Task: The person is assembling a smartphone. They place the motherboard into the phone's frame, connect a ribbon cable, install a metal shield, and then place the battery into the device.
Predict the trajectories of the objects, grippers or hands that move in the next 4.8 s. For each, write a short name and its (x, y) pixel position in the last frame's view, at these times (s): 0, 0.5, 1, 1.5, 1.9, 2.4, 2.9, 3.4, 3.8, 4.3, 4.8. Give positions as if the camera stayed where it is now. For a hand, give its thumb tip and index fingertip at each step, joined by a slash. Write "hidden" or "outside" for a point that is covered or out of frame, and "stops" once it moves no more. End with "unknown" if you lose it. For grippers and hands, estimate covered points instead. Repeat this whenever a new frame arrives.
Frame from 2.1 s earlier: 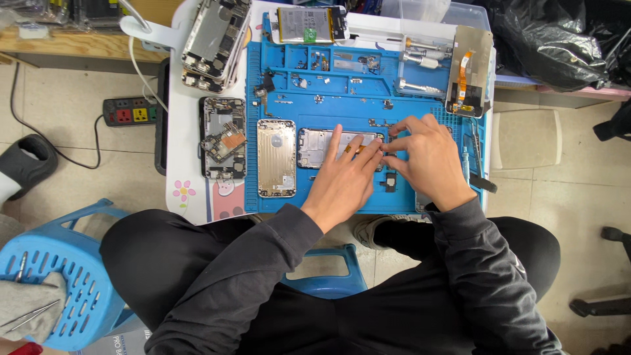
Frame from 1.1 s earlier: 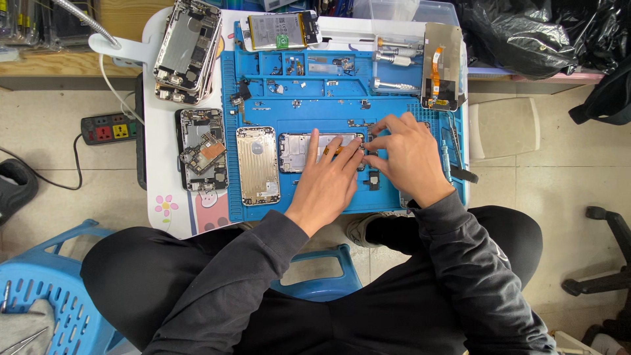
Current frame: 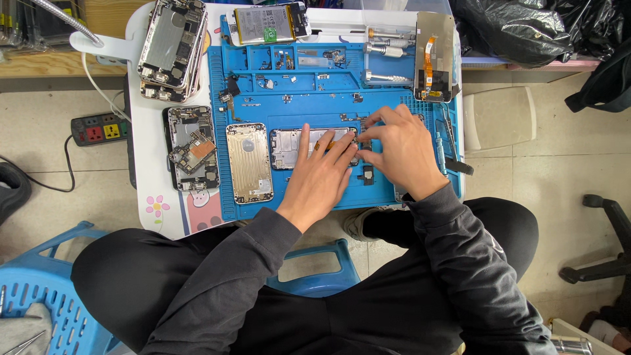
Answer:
right hand: (363, 151)/(363, 141) (363, 151)/(362, 141) (362, 151)/(362, 138) (363, 152)/(362, 139) (363, 154)/(361, 138) (363, 154)/(363, 140) (363, 154)/(360, 140) (361, 155)/(360, 138) (406, 146)/(412, 135) (388, 185)/(417, 164) (393, 182)/(428, 154)

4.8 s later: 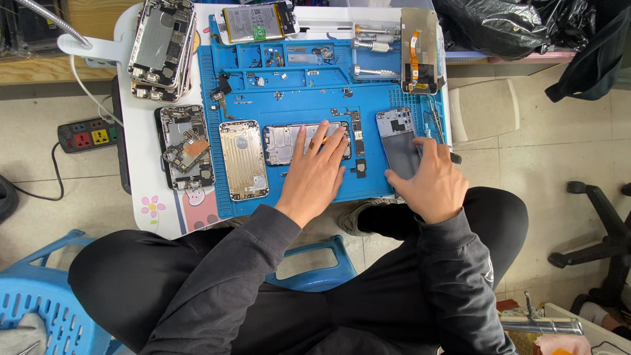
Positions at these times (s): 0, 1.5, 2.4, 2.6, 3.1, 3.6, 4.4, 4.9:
blue-gray phone back cover: (400, 148) (404, 136) (406, 148) (404, 149) (401, 146) (399, 134) (394, 146) (393, 144)
right hand: (385, 173)/(417, 145) (427, 143)/(418, 129) (394, 167)/(431, 130) (396, 174)/(430, 130) (389, 172)/(429, 133) (390, 162)/(429, 123) (377, 168)/(409, 140) (377, 165)/(408, 138)

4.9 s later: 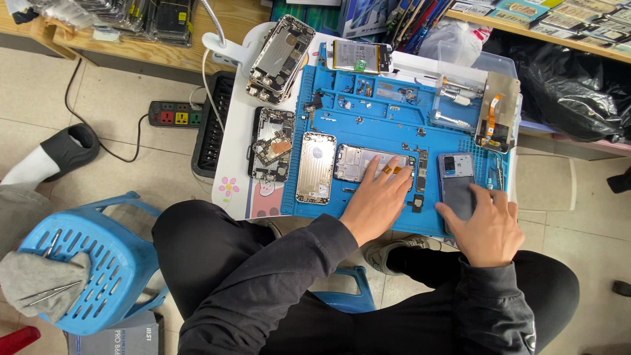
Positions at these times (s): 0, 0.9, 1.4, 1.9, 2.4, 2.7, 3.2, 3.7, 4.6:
orange ribbon cable: (394, 170) (394, 170) (394, 170) (394, 169) (411, 176) (411, 175) (398, 171) (393, 170) (389, 170)
left hand: (401, 201)/(411, 179) (403, 200)/(407, 181) (396, 194)/(395, 176) (388, 183)/(382, 171) (374, 167)/(371, 157) (368, 172)/(370, 157) (400, 185)/(394, 174) (390, 186)/(384, 169) (369, 165)/(373, 165)
right hand: (437, 205)/(472, 188) (418, 179)/(419, 178) (413, 176)/(418, 173) (414, 178)/(419, 175) (408, 185)/(417, 177) (413, 182)/(421, 176) (410, 177)/(416, 176) stops

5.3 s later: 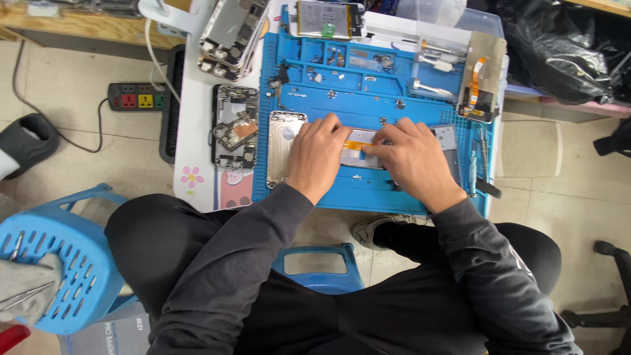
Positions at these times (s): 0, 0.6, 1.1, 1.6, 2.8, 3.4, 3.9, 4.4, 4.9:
motherboard with copper shield: (235, 131) (240, 120) (242, 121) (302, 133) (322, 141) stops
left hand: (344, 140)/(348, 134) (248, 128)/(245, 108) (246, 134)/(243, 107) (301, 128)/(305, 106) (318, 135)/(323, 121) (324, 144)/(323, 126) (320, 164)/(327, 129) (315, 163)/(320, 131) (320, 163)/(324, 133)

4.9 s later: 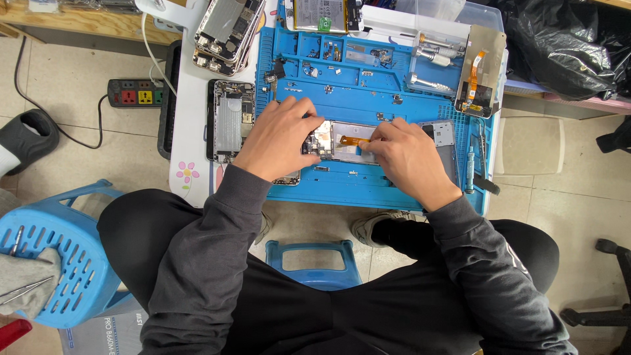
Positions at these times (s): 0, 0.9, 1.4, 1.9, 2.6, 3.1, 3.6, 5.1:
left hand: (315, 158)/(318, 128) (318, 153)/(315, 136) (334, 144)/(326, 135) (324, 153)/(316, 160) (325, 158)/(323, 146) (333, 153)/(330, 135) (314, 149)/(327, 139) (316, 155)/(322, 144)
right hand: (378, 150)/(367, 151) (378, 152)/(367, 150) (368, 147)/(355, 140) (358, 154)/(354, 145) (359, 153)/(338, 140) (359, 152)/(340, 142) (359, 153)/(340, 142) (361, 155)/(334, 140)

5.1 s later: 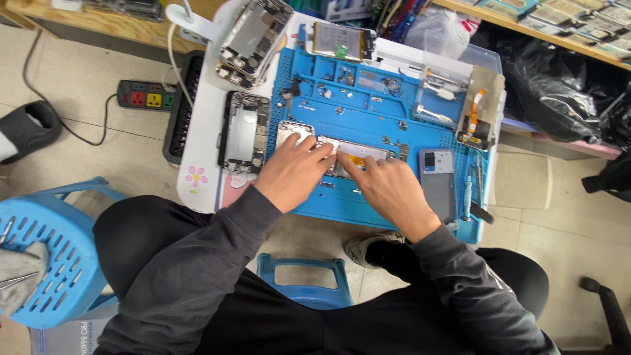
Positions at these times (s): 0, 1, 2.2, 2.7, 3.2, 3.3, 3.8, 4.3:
left hand: (323, 170)/(329, 161) (319, 173)/(327, 159) (323, 178)/(330, 159) (325, 179)/(329, 162) (328, 183)/(334, 159) (328, 185)/(332, 159) (329, 185)/(331, 160) (325, 180)/(331, 157)

